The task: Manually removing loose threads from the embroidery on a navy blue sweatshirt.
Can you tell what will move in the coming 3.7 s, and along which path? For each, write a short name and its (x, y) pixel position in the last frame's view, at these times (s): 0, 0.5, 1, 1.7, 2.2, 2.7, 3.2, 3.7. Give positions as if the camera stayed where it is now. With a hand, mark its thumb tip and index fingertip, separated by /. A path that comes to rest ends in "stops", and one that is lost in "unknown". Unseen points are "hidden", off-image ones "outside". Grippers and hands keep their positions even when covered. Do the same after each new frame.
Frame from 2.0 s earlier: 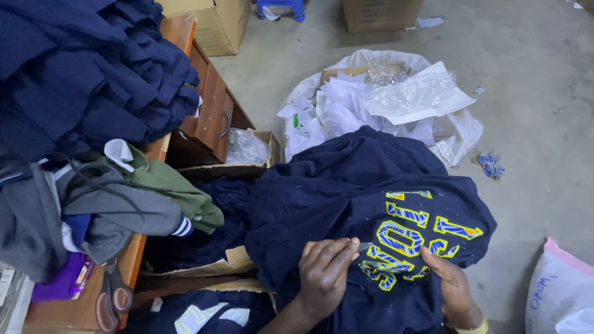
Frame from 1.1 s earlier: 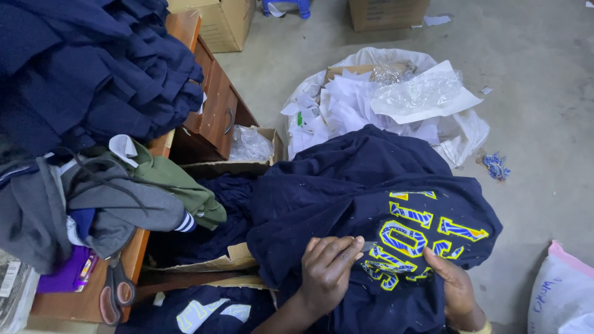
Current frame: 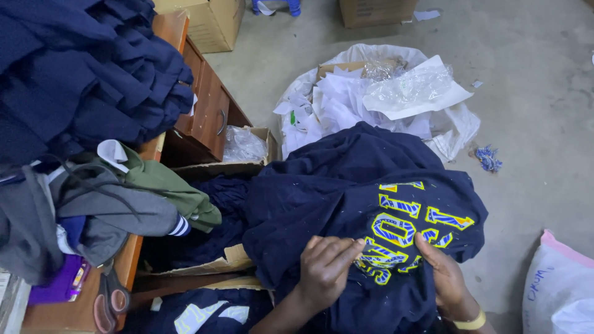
navy sweatshirt with yellow embroidered letters: (392, 227) (388, 212) (390, 217) (393, 210) (395, 211) (395, 212) (396, 211) (389, 221)
small purple thread snips: (360, 250) (371, 266) (372, 250) (377, 248) (363, 254) (364, 251) (365, 252) (364, 256)
left hand: (353, 248)/(362, 242) (372, 275)/(373, 258) (370, 253)/(372, 238) (378, 258)/(379, 241) (372, 260)/(372, 248) (373, 257)/(373, 245) (371, 254)/(379, 247) (370, 259)/(371, 243)
right hand: (417, 235)/(404, 224) (412, 275)/(405, 238) (408, 245)/(407, 221) (403, 254)/(395, 237) (420, 238)/(397, 229) (422, 240)/(404, 227) (425, 242)/(410, 227) (403, 263)/(385, 252)

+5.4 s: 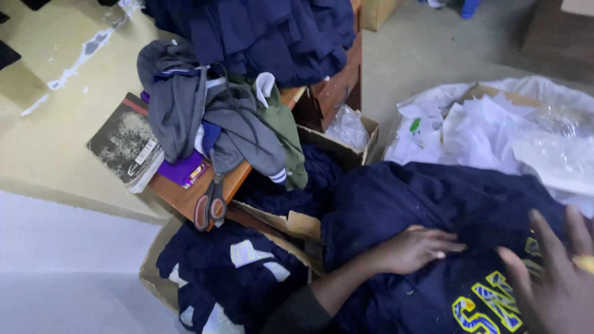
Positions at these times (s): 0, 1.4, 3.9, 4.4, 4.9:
navy sweatshirt with yellow embroidered letters: (483, 269) (453, 233) (453, 233) (453, 233) hidden
navy sweatshirt with yellow embroidered letters: hidden hidden (354, 192) (348, 182) (412, 216)
left hand: (445, 254)/(463, 247) (375, 267)/(392, 266) (313, 214)/(301, 194) (306, 221)/(310, 227) (384, 175)/(392, 152)
right hand: (503, 251)/(536, 215) (374, 226)/(356, 228) (579, 299)/(551, 306) (374, 148)/(381, 139) (435, 315)/(464, 324)

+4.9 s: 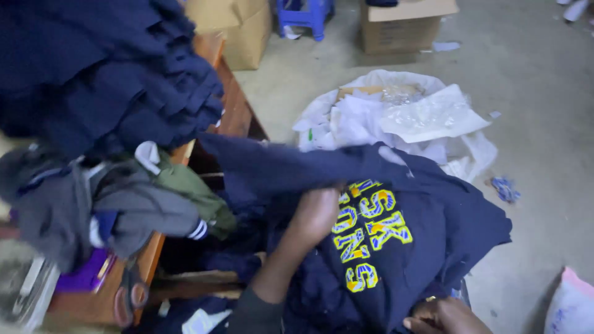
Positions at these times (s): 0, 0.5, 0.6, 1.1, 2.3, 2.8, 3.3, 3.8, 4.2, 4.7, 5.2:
navy sweatshirt with yellow embroidered letters: (371, 227) (369, 241) (369, 242) (374, 253) (372, 259) stops
left hand: (337, 191)/(342, 168) (382, 308)/(419, 305) (379, 317)/(415, 318) (345, 203)/(343, 187) (366, 245)/(368, 225) (367, 242)/(368, 227) (367, 246)/(367, 231) (366, 247)/(366, 231) (369, 248)/(369, 232) (371, 246)/(377, 235) (367, 241)/(374, 231)
right hand: (408, 325)/(436, 331) (397, 228)/(405, 213) (388, 218)/(385, 217) (430, 211)/(403, 222) (405, 242)/(398, 227) stops

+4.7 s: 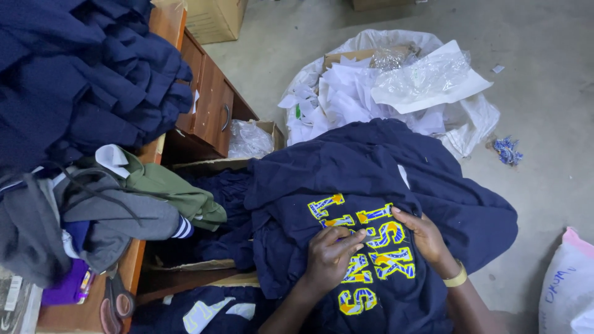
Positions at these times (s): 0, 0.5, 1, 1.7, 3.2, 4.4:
small purple thread snips: (360, 237) (358, 236) (362, 234) (362, 229) (378, 248) (395, 251)
left hand: (360, 242)/(365, 231) (356, 237)/(361, 228) (360, 240)/(363, 229) (358, 234)/(369, 229) (376, 251)/(378, 235) (403, 264)/(400, 250)
right hand: (400, 226)/(393, 211) (400, 226)/(392, 213) (401, 225)/(393, 211) (398, 225)/(392, 207) (407, 221)/(396, 210) (414, 226)/(435, 240)

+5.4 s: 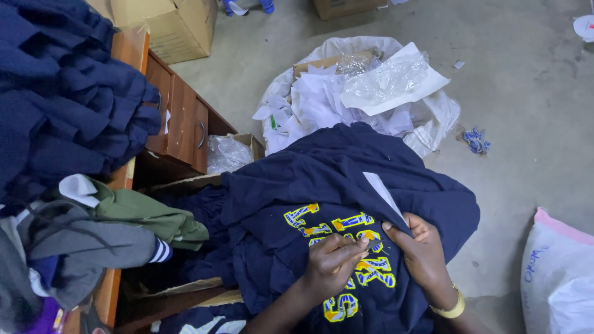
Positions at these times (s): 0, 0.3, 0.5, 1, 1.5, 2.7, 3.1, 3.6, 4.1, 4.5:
small purple thread snips: (360, 245) (359, 245) (345, 241) (345, 237) (347, 234) (350, 225) (348, 227) (340, 222) (325, 228) (320, 228)
left hand: (363, 250)/(365, 242) (360, 249)/(358, 236) (353, 243)/(348, 227) (353, 239)/(351, 228) (353, 237)/(351, 228) (344, 226)/(355, 221) (341, 231)/(346, 218) (332, 227)/(333, 215) (321, 232)/(320, 217) (319, 234)/(315, 220)
right hand: (384, 226)/(395, 236) (387, 228)/(383, 224) (395, 218)/(391, 212) (395, 218)/(385, 217) (392, 216)/(381, 219) (388, 218)/(379, 215) (390, 221)/(385, 216) (396, 215)/(388, 207) (395, 208)/(368, 207) (370, 241)/(357, 234)

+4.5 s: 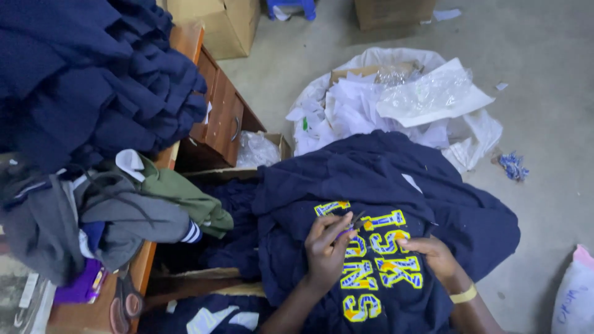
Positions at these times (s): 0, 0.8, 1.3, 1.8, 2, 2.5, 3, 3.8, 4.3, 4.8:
small purple thread snips: (353, 224) (353, 226) (353, 225) (353, 226) (357, 235) (352, 233) (351, 231) (352, 242) (349, 247) (350, 234)
left hand: (350, 230)/(349, 215) (347, 230)/(348, 218) (348, 231)/(348, 218) (345, 229)/(349, 220) (353, 240)/(353, 229) (354, 238)/(350, 222) (347, 240)/(359, 236) (345, 240)/(356, 237) (345, 240)/(355, 246) (345, 238)/(357, 236)
right hand: (397, 246)/(384, 239) (405, 243)/(392, 241) (408, 249)/(400, 244) (405, 239)/(392, 240) (408, 245)/(402, 230) (391, 260)/(375, 241) (402, 248)/(390, 248) (400, 246)/(385, 247) (405, 251)/(397, 245) (397, 244)/(385, 246)

